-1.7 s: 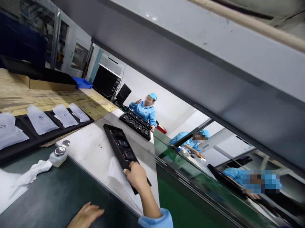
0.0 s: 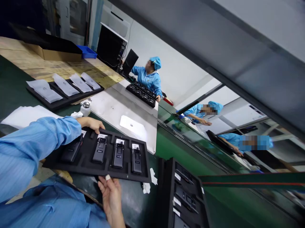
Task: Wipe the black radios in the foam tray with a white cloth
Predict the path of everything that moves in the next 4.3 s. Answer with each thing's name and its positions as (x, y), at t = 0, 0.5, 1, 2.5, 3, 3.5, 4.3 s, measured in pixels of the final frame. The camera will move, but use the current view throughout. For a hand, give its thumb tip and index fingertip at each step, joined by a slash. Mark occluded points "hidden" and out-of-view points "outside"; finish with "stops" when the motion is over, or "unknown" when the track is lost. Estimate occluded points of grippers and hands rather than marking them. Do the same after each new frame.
black foam tray: (100, 155) (101, 162) (106, 163) (95, 154) stops
black radio: (72, 149) (75, 147) (86, 132) stops
black radio: (100, 150) (99, 152) (98, 154) (103, 141) stops
black radio: (118, 155) (114, 161) (114, 163) (114, 157) (121, 156) (125, 148) (122, 149)
black radio: (136, 159) (130, 171) (129, 165) (129, 165) (134, 167) (136, 161) (133, 160)
left hand: (96, 133)/(102, 134) (102, 136)/(109, 135) (68, 132)/(70, 130) (102, 142)/(103, 130) (120, 162)/(124, 145) (124, 152)/(125, 139) (114, 164)/(115, 165)
right hand: (108, 177)/(110, 175) (101, 188)/(97, 188) (116, 177)/(117, 173) (118, 157)/(128, 151) (129, 171)/(139, 163) (139, 167)/(145, 162) (170, 191)/(173, 189)

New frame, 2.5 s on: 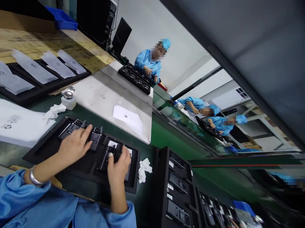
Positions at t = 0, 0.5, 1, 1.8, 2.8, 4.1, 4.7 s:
black radio: (108, 156) (114, 152) (117, 143) (115, 147) stops
black radio: (125, 162) (129, 163) (130, 157) (128, 156) stops
white wiping cloth: (144, 170) (144, 170) (144, 170) (145, 169) (128, 169) (120, 170) (117, 166)
left hand: (92, 141)/(92, 127) (115, 159)/(118, 141) (118, 148)/(119, 134) (108, 163)/(110, 162) (121, 168)/(122, 159) (127, 166)/(130, 165) (119, 159)/(120, 155)
right hand: (113, 155)/(123, 146) (124, 166)/(135, 157) (135, 162)/(141, 155) (165, 181)/(168, 178) (132, 169)/(129, 166) (120, 162)/(119, 160) (125, 164)/(122, 161)

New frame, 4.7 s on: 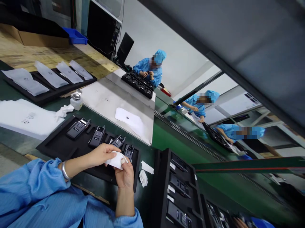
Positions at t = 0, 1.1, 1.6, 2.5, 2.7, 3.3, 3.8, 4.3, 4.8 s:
black radio: (78, 129) (78, 129) (78, 129) (78, 129) (78, 129) (78, 129) (78, 130) (83, 129) (71, 142)
white wiping cloth: (117, 160) (107, 156) (97, 148) (75, 98) (75, 99) (74, 98) (99, 128) (108, 144) (69, 134)
left hand: (118, 153)/(120, 151) (106, 158)/(107, 150) (98, 147)/(100, 139) (74, 142)/(80, 140) (75, 143)/(80, 142) (74, 143)/(79, 143) (77, 133)/(79, 127) (84, 131)/(84, 114) (75, 145)/(69, 122)
right hand: (124, 158)/(121, 157) (109, 156)/(110, 155) (99, 152)/(100, 146) (77, 98)/(75, 99) (78, 100)/(76, 101) (76, 97)/(76, 99) (102, 128)/(102, 128) (113, 144)/(112, 141) (81, 137)/(69, 136)

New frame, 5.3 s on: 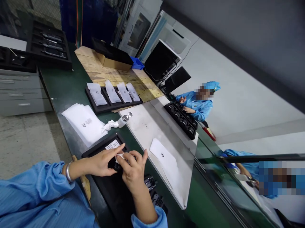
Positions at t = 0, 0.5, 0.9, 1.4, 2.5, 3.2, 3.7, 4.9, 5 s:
black radio: (114, 163) (118, 163) (120, 161) (119, 141) (120, 146) stops
black radio: (126, 165) (126, 165) (126, 165) (126, 165) (123, 178) (123, 179) (124, 179) (133, 167) (138, 167)
white wiping cloth: (120, 156) (124, 158) (133, 157) (146, 185) (142, 178) (144, 174) (133, 176) (155, 213) (155, 215)
left hand: (115, 169)/(123, 145) (116, 169)/(124, 144) (116, 167)/(125, 143) (128, 149)/(134, 134) (124, 186)/(136, 160) (123, 184)/(135, 159) (124, 186)/(135, 161) (135, 159)/(140, 144) (139, 166)/(145, 151)
right hand: (128, 161)/(120, 156) (131, 161)/(124, 158) (138, 163)/(130, 160) (152, 192)/(152, 185) (149, 183)/(140, 177) (148, 180)/(140, 174) (143, 182)/(135, 177) (159, 222)/(159, 214) (159, 224)/(159, 216)

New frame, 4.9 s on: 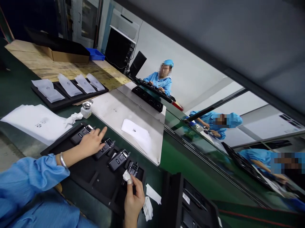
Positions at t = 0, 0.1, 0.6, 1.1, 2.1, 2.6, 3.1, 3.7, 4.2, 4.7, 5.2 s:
black radio: (118, 160) (118, 160) (118, 160) (124, 163) (114, 179) stops
white wiping cloth: (127, 177) (128, 179) (130, 179) (141, 181) (127, 171) (121, 171) (119, 173) (128, 174) (121, 170) (119, 171) (131, 169)
left hand: (103, 141)/(105, 127) (108, 146)/(111, 132) (117, 150)/(117, 134) (124, 168)/(131, 146) (112, 183)/(122, 159) stops
right hand: (130, 182)/(131, 176) (131, 183)/(132, 178) (134, 185)/(134, 180) (144, 186)/(145, 181) (132, 174)/(123, 169) (130, 174)/(120, 171) (131, 175)/(121, 171) (132, 179)/(131, 174) (122, 168)/(120, 170) (122, 172)/(120, 173) (135, 171)/(134, 171)

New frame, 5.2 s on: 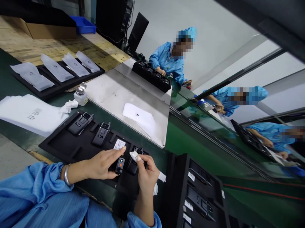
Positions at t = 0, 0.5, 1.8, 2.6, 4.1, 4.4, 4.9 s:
black radio: (118, 165) (118, 165) (121, 144) stops
black radio: (135, 159) (135, 159) (138, 165) (148, 172) (142, 183) stops
white wiping cloth: (134, 155) (137, 160) (153, 170) (157, 173) (144, 177) (149, 173) (147, 178)
left hand: (117, 169)/(124, 148) (117, 170)/(123, 150) (145, 161)/(148, 141) (142, 178)/(151, 161) (133, 183)/(148, 174) (132, 183)/(148, 173) (133, 184)/(149, 165)
right hand: (139, 157)/(138, 157) (141, 162)/(141, 161) (156, 171)/(155, 170) (159, 176)/(158, 172) (142, 177)/(143, 178) (147, 172)/(148, 174) (146, 176)/(148, 180)

